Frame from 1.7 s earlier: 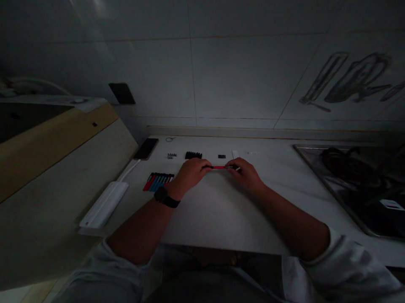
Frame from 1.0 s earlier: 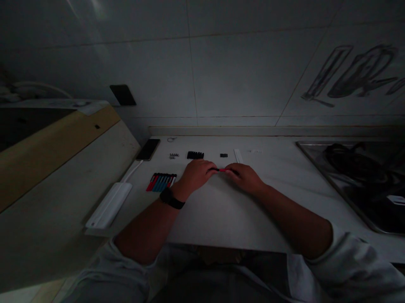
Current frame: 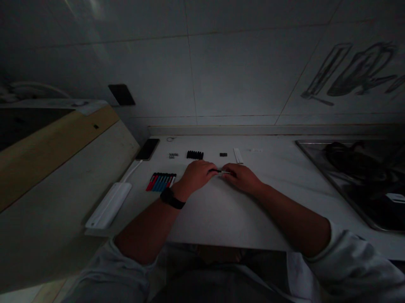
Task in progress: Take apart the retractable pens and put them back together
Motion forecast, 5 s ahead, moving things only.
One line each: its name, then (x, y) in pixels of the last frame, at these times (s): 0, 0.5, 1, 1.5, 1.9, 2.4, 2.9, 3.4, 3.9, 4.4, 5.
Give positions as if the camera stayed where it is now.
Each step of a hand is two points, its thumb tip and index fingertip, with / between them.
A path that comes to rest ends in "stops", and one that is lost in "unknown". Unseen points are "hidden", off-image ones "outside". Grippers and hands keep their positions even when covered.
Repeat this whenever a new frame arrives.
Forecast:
red pen barrel with black clip: (230, 173) (235, 172) (236, 173) (239, 173) (243, 173) stops
black pen grip section: (214, 170) (206, 165) (205, 171) (208, 170) (210, 170) (214, 169) (213, 169) (206, 174) stops
white pen refill: (222, 172) (218, 168) (222, 172) (220, 171) (226, 163) (251, 136) (242, 156) (241, 159) (241, 159) (241, 159) hidden
small dark pen spring: hidden hidden hidden hidden hidden hidden hidden (213, 161) (213, 156) (225, 149) (228, 154)
left hand: (217, 173)/(216, 172) (208, 168)/(207, 166) (206, 173)/(206, 172) (214, 173)/(214, 170) (214, 169)/(215, 169) (215, 171)/(215, 170) (215, 170)/(214, 170) (213, 162)/(212, 162) (213, 158)/(210, 159) (211, 159)/(211, 155) (208, 156)/(209, 154)
right hand: (224, 176)/(222, 172) (228, 171)/(226, 172) (229, 172)/(229, 173) (228, 171)/(225, 172) (230, 163)/(229, 164) (251, 138)/(248, 136) (244, 152)/(242, 150) (230, 145)/(228, 143) (212, 158)/(212, 157) (227, 146)/(226, 148) (230, 151)/(230, 151)

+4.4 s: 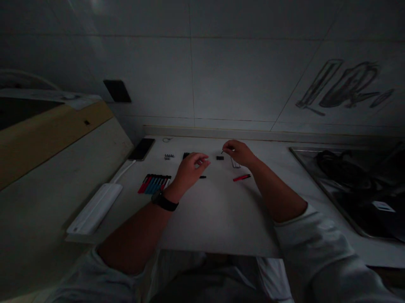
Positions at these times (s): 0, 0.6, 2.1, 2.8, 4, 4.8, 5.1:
black pen grip section: (202, 177) (202, 177) (205, 160) (205, 155) (209, 153) (209, 156) (208, 157)
small silver pen tip: hidden hidden (200, 160) (199, 156) (185, 149) hidden hidden
left hand: (208, 162)/(208, 158) (205, 159)/(206, 157) (200, 162)/(200, 162) (198, 155)/(199, 158) (188, 147)/(188, 150) (171, 157)/(174, 159) (170, 158)/(173, 159)
right hand: (224, 150)/(223, 151) (227, 154)/(226, 155) (210, 162)/(210, 163) (208, 157)/(208, 156) (212, 156)/(211, 153) (211, 159)/(209, 156) (211, 159)/(209, 156)

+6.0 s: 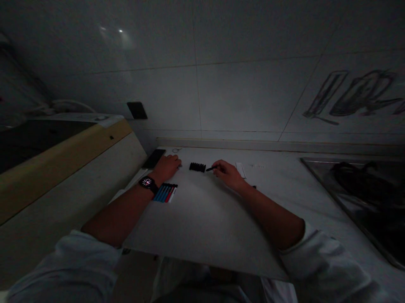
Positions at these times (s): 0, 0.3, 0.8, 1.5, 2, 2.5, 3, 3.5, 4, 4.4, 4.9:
red pen barrel with black clip: (244, 189) (244, 189) (244, 189) (244, 189) (244, 189) (244, 189) (245, 189) (226, 184) (225, 178) (227, 183) (225, 192)
left hand: (177, 168)/(179, 166) (177, 167)/(178, 166) (197, 176)/(205, 166) (206, 174)/(211, 164) unknown
right hand: (214, 171)/(212, 168) (214, 171)/(212, 169) (211, 173)/(210, 172) (223, 160)/(223, 161) (223, 161)/(222, 161) (226, 162)/(224, 163) (248, 188)/(245, 187) (228, 188)/(226, 187) (232, 178)/(233, 177) (231, 180)/(233, 177) (226, 181)/(229, 180)

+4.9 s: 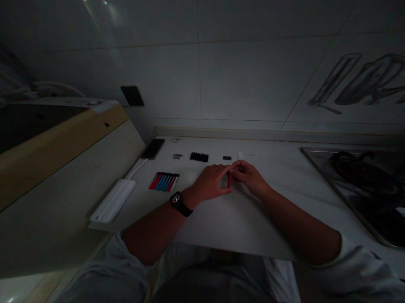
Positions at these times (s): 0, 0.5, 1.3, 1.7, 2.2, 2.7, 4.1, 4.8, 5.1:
red pen barrel with black clip: (229, 180) (230, 181) (180, 185) (180, 185) (178, 184) (180, 181) stops
left hand: (232, 191)/(236, 168) (230, 190)/(234, 169) (177, 195)/(183, 174) (176, 195)/(182, 176) (177, 193)/(184, 174) (224, 169)/(226, 164) (219, 181)/(220, 178) stops
right hand: (229, 170)/(232, 169) (229, 170)/(231, 169) (232, 171)/(231, 172) (232, 172)/(231, 173) (232, 172)/(230, 173) (236, 171)/(234, 171) (233, 180)/(231, 180) stops

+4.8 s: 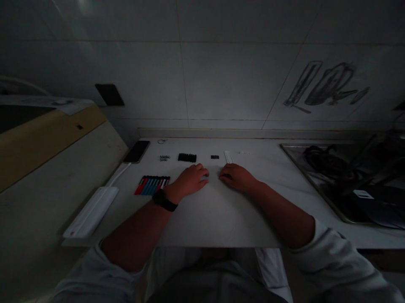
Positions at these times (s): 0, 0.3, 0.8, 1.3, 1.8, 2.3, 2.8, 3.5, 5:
red pen barrel with black clip: (167, 182) (167, 182) (167, 182) (167, 182) (167, 182) (202, 178) (211, 169) (208, 169) (228, 189)
left hand: (208, 181)/(209, 178) (208, 181)/(208, 178) (207, 168)/(207, 163) (167, 175)/(170, 162) (178, 173)/(174, 170) (198, 182)/(200, 181) (209, 176)/(210, 167) (207, 169)/(205, 167) (166, 161)/(169, 158)
right hand: (221, 178)/(219, 178) (221, 178)/(219, 179) (221, 177)/(220, 179) (221, 178)/(220, 179) (221, 178)/(219, 179) (216, 179)/(211, 173) (214, 175)/(213, 175) (212, 181)/(210, 178) (233, 191)/(233, 189)

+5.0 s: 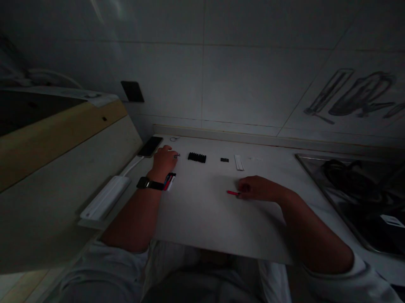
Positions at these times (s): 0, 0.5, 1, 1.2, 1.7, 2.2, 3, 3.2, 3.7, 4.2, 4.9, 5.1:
black pen grip section: (204, 158) (204, 158) (204, 158) (204, 158) (213, 158) (230, 165) (226, 169) stops
small silver pen tip: (178, 155) (197, 152) hidden hidden hidden (212, 162) (218, 169) stops
left hand: (176, 159)/(179, 156) (198, 153)/(196, 152) (199, 151)/(196, 153) (197, 151)/(194, 151) (198, 152)/(193, 152) (214, 164)/(212, 162) (220, 170)/(217, 168) stops
right hand: (240, 197)/(241, 195) (235, 170)/(232, 170) (214, 164)/(206, 160) (213, 162)/(206, 159) (215, 160)/(212, 159) (230, 168)/(226, 165) (229, 172)/(226, 170) (229, 172)/(225, 170) (227, 173)/(226, 166) (229, 173)/(227, 170) stops

